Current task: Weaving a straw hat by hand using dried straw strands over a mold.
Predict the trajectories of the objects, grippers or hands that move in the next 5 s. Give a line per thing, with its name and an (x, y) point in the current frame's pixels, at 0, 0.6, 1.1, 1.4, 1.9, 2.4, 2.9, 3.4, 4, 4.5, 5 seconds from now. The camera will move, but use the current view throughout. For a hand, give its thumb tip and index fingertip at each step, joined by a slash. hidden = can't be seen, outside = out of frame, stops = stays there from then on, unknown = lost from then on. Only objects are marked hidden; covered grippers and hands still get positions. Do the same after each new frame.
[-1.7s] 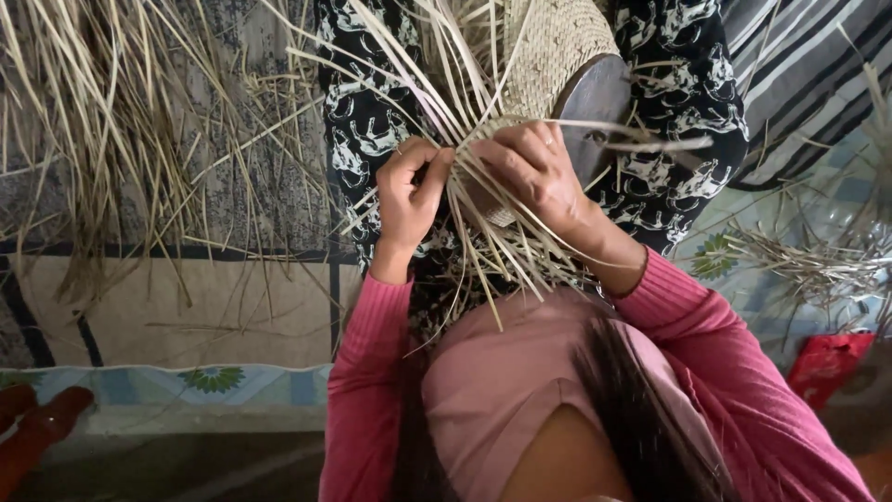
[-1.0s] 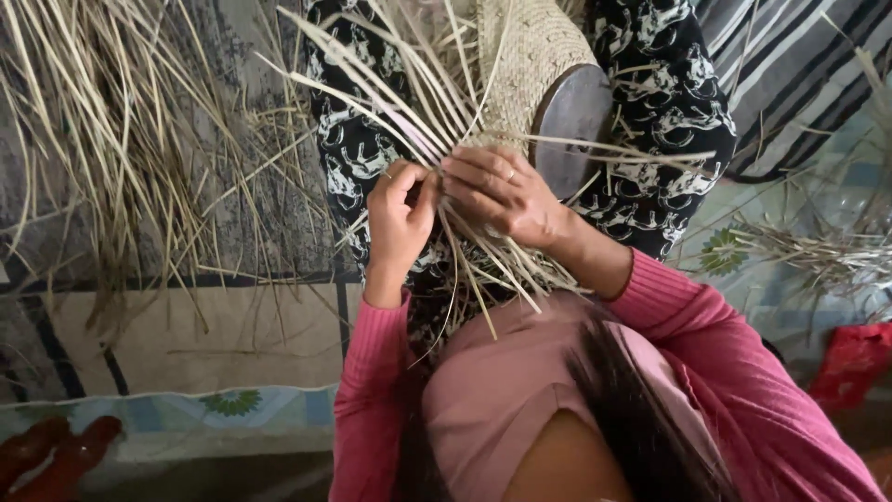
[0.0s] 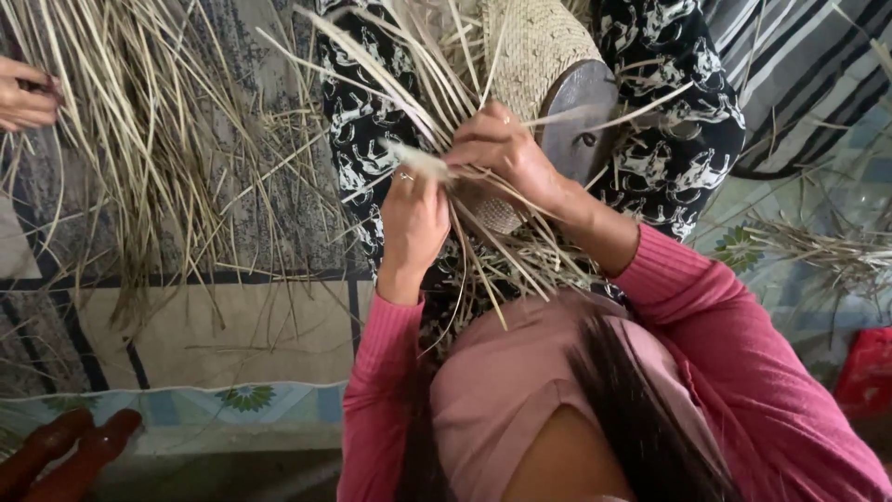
partly woven straw hat on a round mold: (527, 92) (523, 104) (525, 89) (527, 82) (514, 100) (516, 89) (520, 84) (519, 90) (522, 86) (507, 150) (504, 119)
left hand: (436, 178)/(443, 176) (440, 170)/(445, 179) (440, 171)/(438, 178) (443, 169)/(438, 173) (434, 158)/(423, 153) (433, 168)/(436, 166) (441, 158)/(441, 149) (434, 154)/(440, 158) (442, 159)/(443, 157) (438, 156)/(441, 156) (432, 149)/(436, 162)
right hand: (447, 175)/(443, 161) (454, 183)/(453, 186) (430, 133)/(433, 133) (446, 146)/(445, 147) (453, 180)/(450, 161) (429, 129)/(438, 140) (440, 114)/(434, 132) (453, 191)/(440, 150) (453, 153)/(453, 142) (458, 106)/(484, 107) (490, 186)/(499, 192)

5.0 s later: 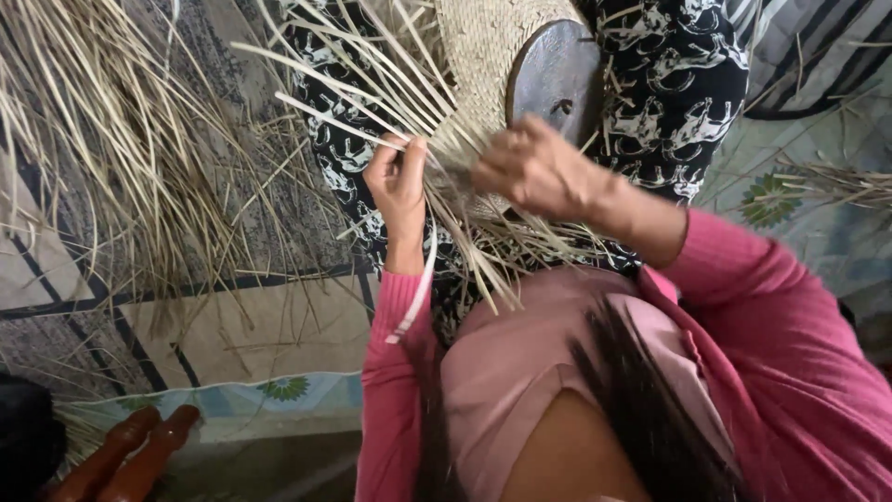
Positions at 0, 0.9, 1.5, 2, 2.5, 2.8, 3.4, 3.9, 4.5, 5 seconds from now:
partly woven straw hat on a round mold: (491, 95) (485, 118) (486, 113) (491, 118) (490, 115) (486, 116) (496, 111) (496, 112) (487, 116) (494, 120)
left hand: (424, 137)/(430, 149) (385, 175)/(376, 185) (422, 142)/(426, 168) (426, 130)/(430, 142) (417, 127)/(420, 155) (412, 121)/(422, 137) (440, 129)/(431, 141) (448, 127)/(454, 131) (443, 139)/(449, 153) (451, 162)/(453, 149)
right hand: (484, 167)/(493, 171) (485, 234)/(462, 228) (499, 229)/(475, 219) (533, 231)/(525, 218) (663, 319)/(659, 319) (736, 341)/(728, 337) (510, 179)/(523, 98) (490, 228)/(469, 193) (502, 180)/(496, 172) (471, 183)/(479, 171)

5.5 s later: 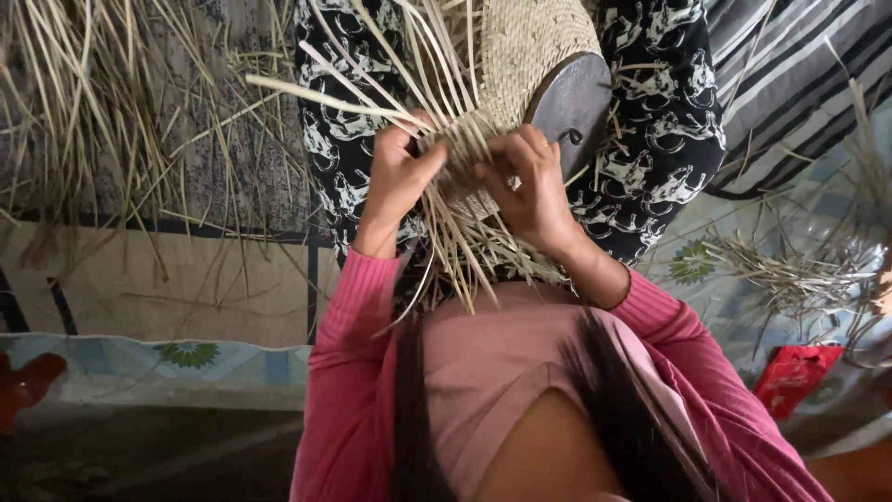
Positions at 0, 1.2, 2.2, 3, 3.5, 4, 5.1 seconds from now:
partly woven straw hat on a round mold: (509, 98) (503, 110) (504, 106) (505, 107) (501, 109) (503, 110) (527, 85)
left hand: (444, 147)/(449, 140) (448, 153)/(455, 136) (456, 143)/(455, 130) (444, 104)/(445, 142) (448, 107)/(448, 114) (449, 105)/(448, 101) (473, 114)/(449, 70)
right hand: (470, 170)/(485, 158) (502, 236)/(520, 244) (550, 253)/(561, 260) (511, 244)/(525, 254) (538, 272)/(545, 285) (531, 268)/(548, 281) (511, 149)/(520, 112)

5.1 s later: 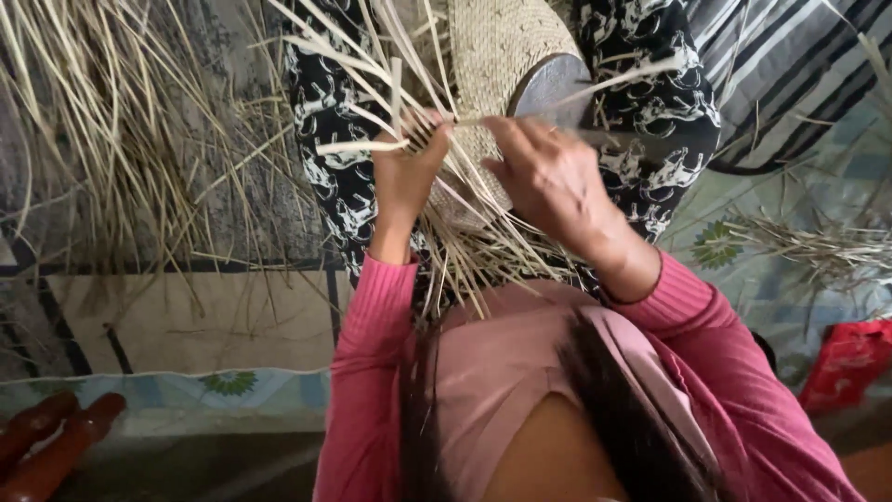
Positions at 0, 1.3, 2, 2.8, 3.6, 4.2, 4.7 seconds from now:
partly woven straw hat on a round mold: (495, 95) (498, 103) (496, 110) (496, 92) (509, 82) (527, 104) (508, 114)
left hand: (450, 129)/(423, 92) (457, 128)/(443, 110) (459, 133)/(437, 115) (465, 131)/(448, 127) (454, 139)/(449, 127) (435, 132)/(404, 113) (400, 210)/(401, 209)
right hand: (488, 157)/(489, 122) (466, 127)/(486, 135) (482, 238)/(486, 241) (473, 138)/(474, 132) (474, 130)/(462, 119) (322, 257)/(327, 262) (447, 301)/(412, 294)

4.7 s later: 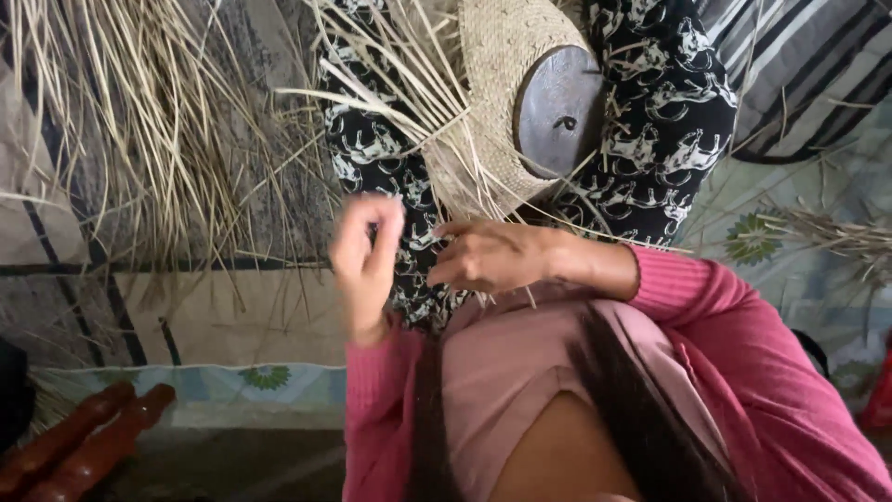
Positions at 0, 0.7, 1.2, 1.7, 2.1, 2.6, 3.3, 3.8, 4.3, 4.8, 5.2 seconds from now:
partly woven straw hat on a round mold: (502, 112) (505, 92) (520, 99) (503, 99) (505, 100) (507, 93) (516, 90) (523, 77) (503, 83) (489, 91) (492, 89)
left hand: (406, 208)/(406, 207) (430, 146)/(425, 154) (412, 164)/(416, 177) (420, 160)/(426, 156) (423, 150)/(430, 151) (439, 148)/(437, 146) (421, 145)/(423, 147) (412, 130)/(413, 133) (413, 126)/(419, 123) (406, 128)/(412, 123) (415, 125)/(422, 128)
right hand: (456, 294)/(422, 288) (519, 144)/(493, 105) (418, 156)/(427, 132) (430, 158)/(430, 140) (494, 216)/(420, 156) (427, 110)/(446, 111) (436, 132)/(434, 121) (440, 154)/(436, 142) (412, 101)/(414, 89) (407, 126)/(421, 114) (419, 121)/(430, 122)

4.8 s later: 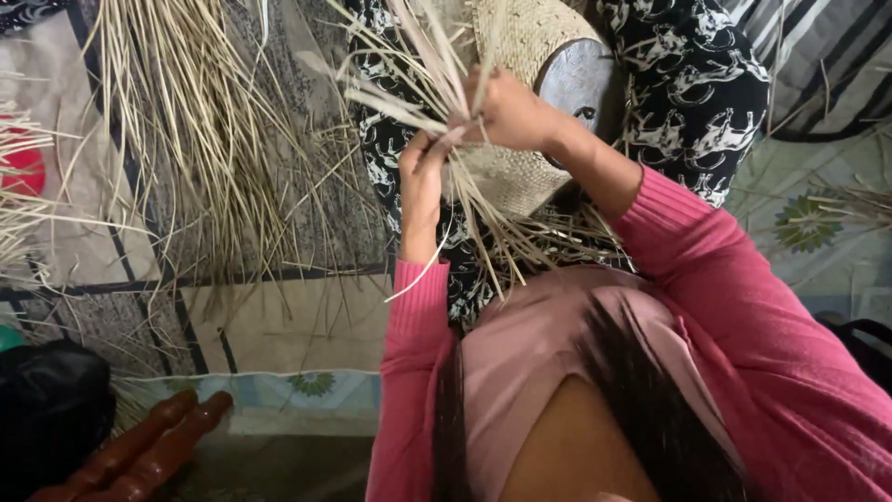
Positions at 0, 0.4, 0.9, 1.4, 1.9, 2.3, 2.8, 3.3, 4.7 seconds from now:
left hand: (446, 141)/(452, 136) (454, 137)/(461, 140) (464, 146)/(464, 132) (461, 144)/(462, 135) (455, 135)/(460, 136) (454, 139)/(458, 138) (462, 136)/(461, 135) (450, 133)/(454, 122) (466, 135)/(468, 139)
right hand: (446, 139)/(458, 127) (457, 134)/(468, 133) (463, 128)/(473, 121) (459, 119)/(465, 117) (456, 113)/(459, 107) (479, 155)/(470, 150) (446, 112)/(450, 86) (474, 117)/(478, 123) (488, 120)/(474, 120)

